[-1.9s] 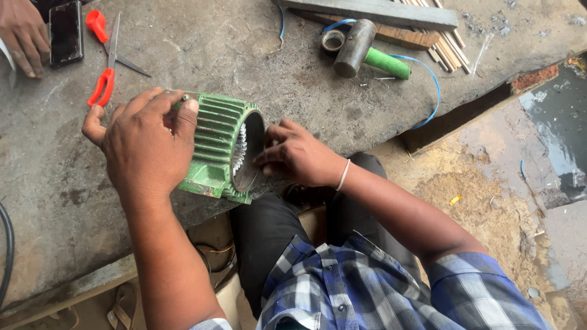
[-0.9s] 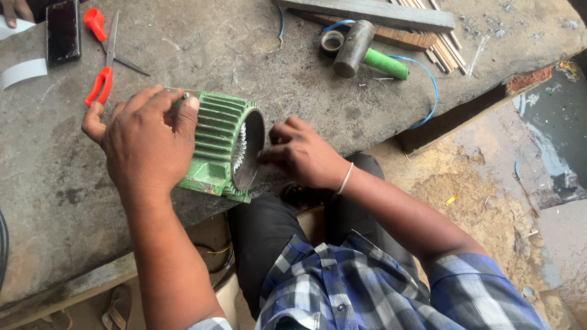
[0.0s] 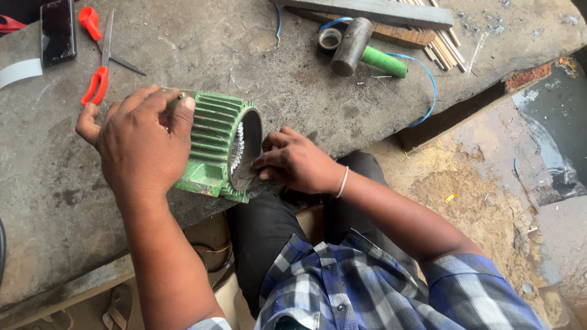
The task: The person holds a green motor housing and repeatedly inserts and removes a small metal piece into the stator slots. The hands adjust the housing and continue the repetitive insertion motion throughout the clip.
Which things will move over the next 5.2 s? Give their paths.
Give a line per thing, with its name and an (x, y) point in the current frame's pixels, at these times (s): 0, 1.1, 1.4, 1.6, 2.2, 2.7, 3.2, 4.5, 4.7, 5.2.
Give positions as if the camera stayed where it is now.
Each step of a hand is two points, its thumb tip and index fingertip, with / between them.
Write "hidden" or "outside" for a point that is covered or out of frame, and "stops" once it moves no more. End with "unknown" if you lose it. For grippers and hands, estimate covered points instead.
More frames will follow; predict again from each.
small dark flat metal piece: (253, 171) (254, 174) (256, 165) (258, 164) (251, 171) (253, 168) (260, 140) (268, 135) stops
right hand: (264, 178)/(257, 165) (265, 181)/(258, 169) (265, 179)/(259, 168) (266, 178)/(259, 168) (261, 179)/(252, 167) (258, 183)/(250, 171) (275, 158)/(257, 140) (281, 148)/(265, 140) (280, 152)/(265, 146) (280, 151)/(268, 140)

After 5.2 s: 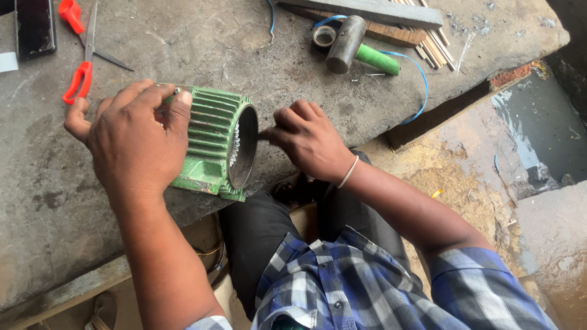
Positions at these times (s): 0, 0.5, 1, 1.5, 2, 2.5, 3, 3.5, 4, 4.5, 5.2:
small dark flat metal piece: (261, 137) (262, 133) (262, 125) (262, 138) (256, 149) (250, 161) (247, 154) (247, 159) stops
right hand: (274, 149)/(262, 138) (271, 149)/(261, 139) (273, 143)/(264, 132) (273, 151)/(265, 147) (264, 157)/(256, 148) (259, 168)/(249, 156) (258, 166)/(248, 154) (259, 167)/(248, 156) stops

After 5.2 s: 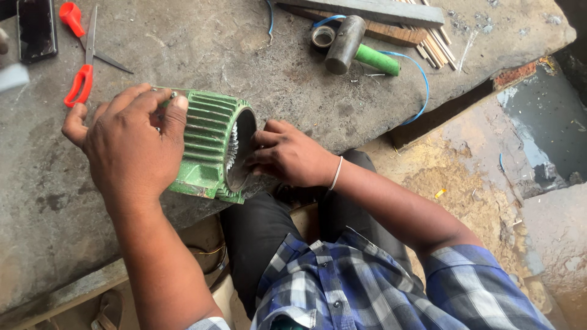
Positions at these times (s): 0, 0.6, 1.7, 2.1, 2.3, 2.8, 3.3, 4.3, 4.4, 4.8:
small dark flat metal piece: (247, 165) (251, 153) (244, 167) (254, 158) (251, 164) (255, 160) (259, 154) (262, 145) (254, 164) (256, 154)
right hand: (260, 171)/(250, 161) (260, 167)/(251, 156) (254, 180)/(244, 168) (261, 168)/(252, 157) (263, 168)/(253, 156) (267, 165)/(256, 155) (269, 161)/(259, 152) (271, 161)/(259, 152) (270, 167)/(257, 160) (275, 153)/(260, 143)

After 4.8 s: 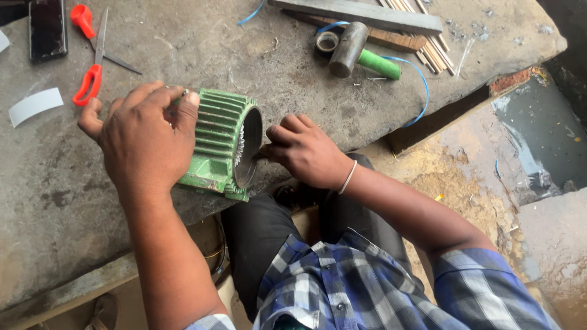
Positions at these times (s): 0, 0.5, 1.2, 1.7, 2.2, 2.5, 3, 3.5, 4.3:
green finned motor housing: (208, 142) (208, 142) (208, 142) (208, 142) (208, 142) (207, 141) (207, 141) (205, 141) (206, 82)
small dark flat metal piece: (260, 155) (260, 159) (262, 148) (267, 134) (265, 154) (261, 167) (321, 115) (380, 130) (383, 145)
left hand: (188, 97)/(177, 100) (189, 97)/(177, 99) (191, 95)/(178, 101) (192, 94)/(179, 99) (189, 95)/(178, 99) (189, 96)/(177, 99) (186, 98)/(177, 102) (189, 167)/(194, 151) (181, 29)/(169, 41)
right hand: (278, 154)/(263, 144) (279, 154)/(263, 147) (275, 150)/(271, 143) (275, 151)/(264, 140) (271, 167)/(262, 158) (270, 175)/(261, 165) (337, 133)/(329, 119) (378, 147)/(381, 131) (375, 148)/(390, 128)

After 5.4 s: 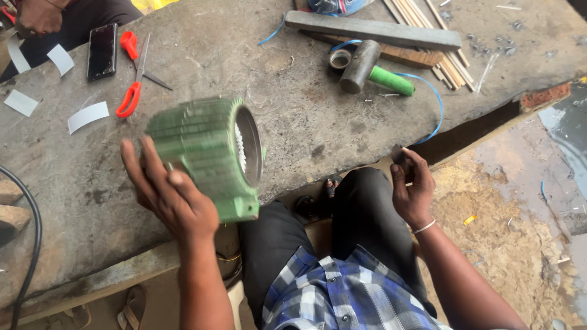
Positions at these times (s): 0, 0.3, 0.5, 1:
green finned motor housing: (205, 156) (214, 163) (215, 154) (228, 154)
small dark flat metal piece: (399, 156) (400, 155) (402, 155) (301, 137)
left hand: (169, 171)/(141, 139) (189, 200)/(167, 165) (186, 191)/(155, 156) (221, 80)/(215, 79)
right hand: (391, 160)/(403, 143) (394, 159)/(405, 142) (404, 163)/(414, 150) (314, 140)/(317, 133)

